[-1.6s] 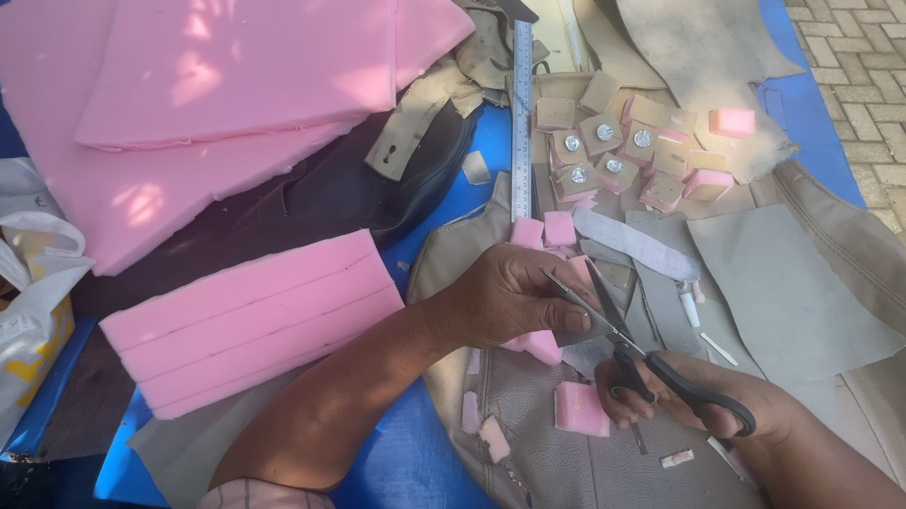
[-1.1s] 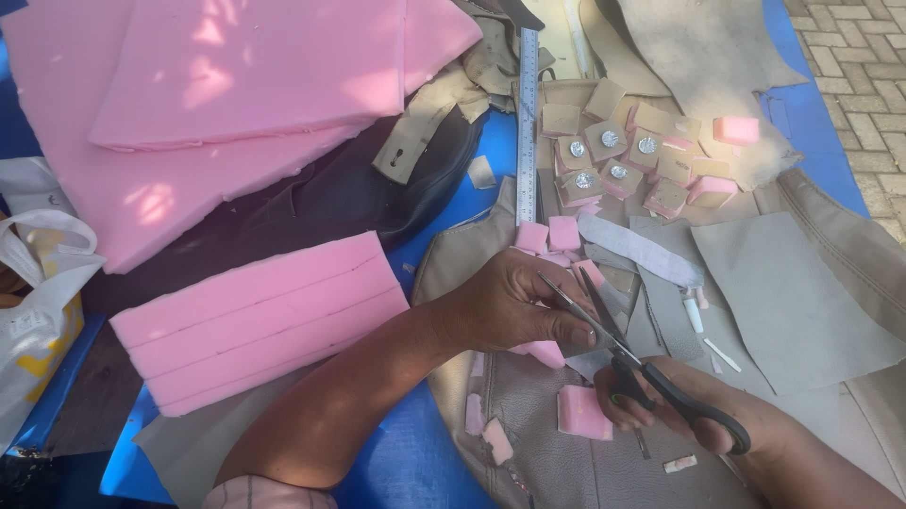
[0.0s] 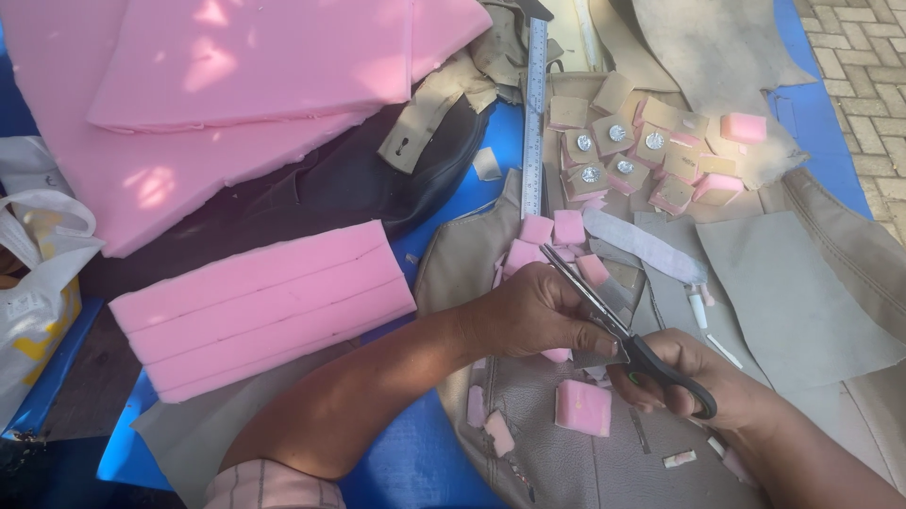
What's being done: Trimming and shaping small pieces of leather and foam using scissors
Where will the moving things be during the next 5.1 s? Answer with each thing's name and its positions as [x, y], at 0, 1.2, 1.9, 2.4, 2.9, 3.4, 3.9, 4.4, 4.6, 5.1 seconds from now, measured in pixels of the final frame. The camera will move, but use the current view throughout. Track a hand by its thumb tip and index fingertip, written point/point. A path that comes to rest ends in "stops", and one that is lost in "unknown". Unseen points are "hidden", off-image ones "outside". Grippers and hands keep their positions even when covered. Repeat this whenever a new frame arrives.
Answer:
scissors with black and green handles: [623, 339] [673, 232] [694, 230] [684, 244] [652, 263] [661, 270] [675, 257] stops
small printed glue tube: hidden hidden hidden hidden hidden hidden [557, 296] [561, 301] [571, 292] [598, 268]
pink foam block: hidden hidden hidden [565, 294] [584, 291] [551, 267] [537, 255] [547, 280] [544, 326] [544, 326]
small gray leather square: [610, 298] [614, 296] [605, 328] [605, 328] [605, 328] [605, 328] hidden hidden hidden hidden
leather offcut with crosshatched backing: [668, 290] hidden [688, 282] [674, 286] [654, 245] stops
pale rounded strip: [644, 246] [644, 246] [666, 194] [668, 211] stops
left hand: [610, 351]/[615, 335] [607, 344]/[619, 305] [584, 297]/[592, 290] [592, 296]/[597, 272] [583, 277]/[586, 288] [564, 278]/[558, 276] [538, 272]/[523, 268] [547, 284]/[565, 267] [577, 282]/[558, 302] [566, 292]/[584, 248]
right hand: [691, 400]/[657, 406] [673, 292]/[684, 257] [713, 279]/[723, 248] [706, 303]/[715, 264] [664, 317]/[703, 298] [694, 303]/[700, 293] [674, 297]/[668, 269] [610, 322]/[603, 317] [642, 303]/[633, 297] [620, 303]/[627, 280]

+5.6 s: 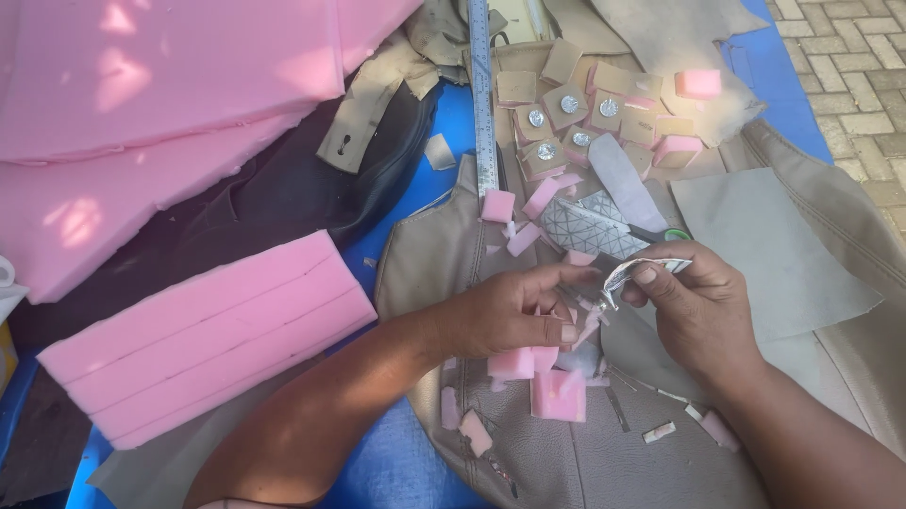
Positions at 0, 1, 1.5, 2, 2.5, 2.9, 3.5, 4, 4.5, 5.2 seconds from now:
small printed glue tube: [640, 269] [605, 296] [593, 322] [601, 322] [595, 316] [601, 318] [609, 322] [595, 318] [614, 306] [613, 296]
pink foam block: hidden hidden hidden hidden hidden hidden [526, 321] [557, 286] [580, 293] [567, 280]
left hand: [571, 338]/[597, 275] [580, 313]/[586, 292] [576, 322]/[578, 308] [568, 303]/[574, 281] [573, 309]/[587, 288] [555, 308]/[566, 312] [527, 249]/[542, 283] [555, 301]/[562, 255] [577, 322]/[582, 275] [555, 297]/[563, 259]
right hand: [642, 270]/[637, 268] [601, 293]/[584, 269] [603, 327]/[594, 322] [604, 321]/[593, 319] [592, 319]/[587, 316] [591, 314]/[589, 317] [605, 334]/[624, 329] [595, 314]/[589, 299] [616, 307]/[616, 296] [615, 295]/[614, 283]

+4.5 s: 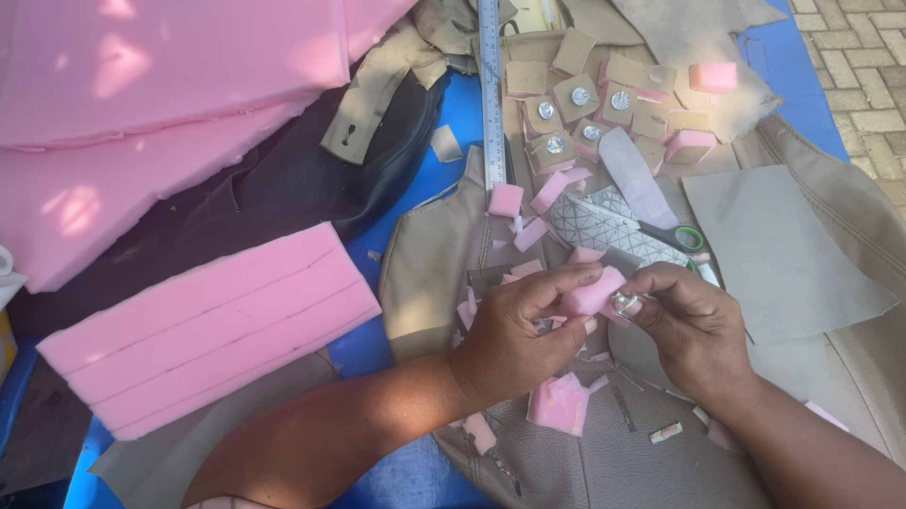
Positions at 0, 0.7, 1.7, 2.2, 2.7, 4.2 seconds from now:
small printed glue tube: [626, 304] [624, 294] [630, 310] [631, 312] [633, 312] [624, 338]
pink foam block: [592, 291] [577, 277] [593, 304] [586, 305] [578, 294] [585, 306]
left hand: [588, 321]/[595, 273] [566, 295]/[574, 255] [587, 325]/[599, 264] [569, 324]/[589, 277] [567, 316]/[572, 271] [591, 330]/[593, 279]
right hand: [627, 305]/[628, 294] [627, 293]/[625, 280] [630, 303]/[629, 296] [626, 305]/[628, 294] [630, 297]/[622, 291] [625, 320]/[612, 314]

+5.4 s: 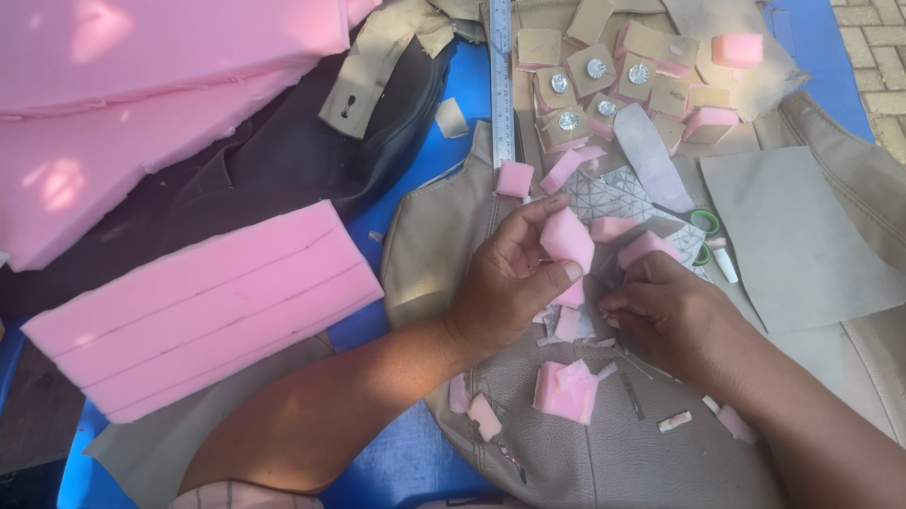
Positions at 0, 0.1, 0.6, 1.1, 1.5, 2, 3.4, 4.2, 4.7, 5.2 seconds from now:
pink foam block: [566, 240] [559, 236] [544, 227] [541, 227] [564, 253] [614, 284] [609, 279] [595, 280] [596, 282] [587, 270]
small gray leather square: hidden hidden [596, 298] [601, 281] [610, 294] [647, 299] [634, 294] [620, 294] [617, 291] [609, 277]
left hand: [574, 269]/[566, 205] [564, 262]/[557, 200] [550, 250]/[540, 190] [550, 248]/[535, 190] [556, 274]/[568, 210] [599, 297]/[621, 261] [603, 295]/[627, 260] [604, 303]/[622, 269] [595, 310]/[621, 251] [581, 287]/[593, 241]
right hand: [613, 316]/[603, 312] [607, 322]/[609, 312] [633, 276]/[635, 246] [589, 305]/[594, 261] [623, 284]/[603, 274] [646, 325]/[663, 284] [626, 300]/[646, 263] [666, 288]/[627, 254] [635, 295]/[632, 288] [608, 307]/[607, 266]

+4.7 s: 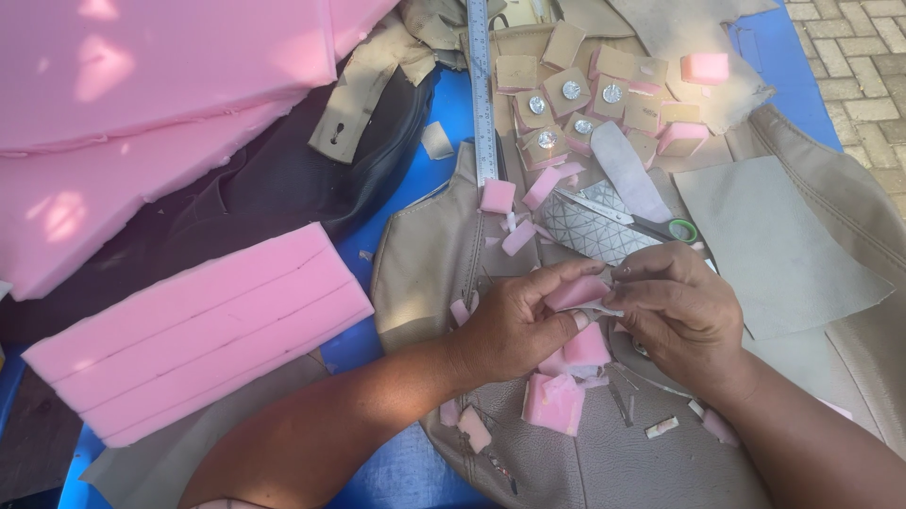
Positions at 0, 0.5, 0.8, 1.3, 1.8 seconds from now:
small gray leather square: [596, 301] [589, 288] [586, 296] [581, 283] [579, 280]
left hand: [577, 320]/[598, 263] [562, 298]/[572, 254] [570, 283]/[570, 272] [563, 268]/[565, 259] [568, 308]/[586, 249]
right hand: [613, 304]/[609, 298] [590, 317]/[589, 277] [586, 309]/[585, 272] [570, 322]/[586, 283] [588, 309]/[599, 303]

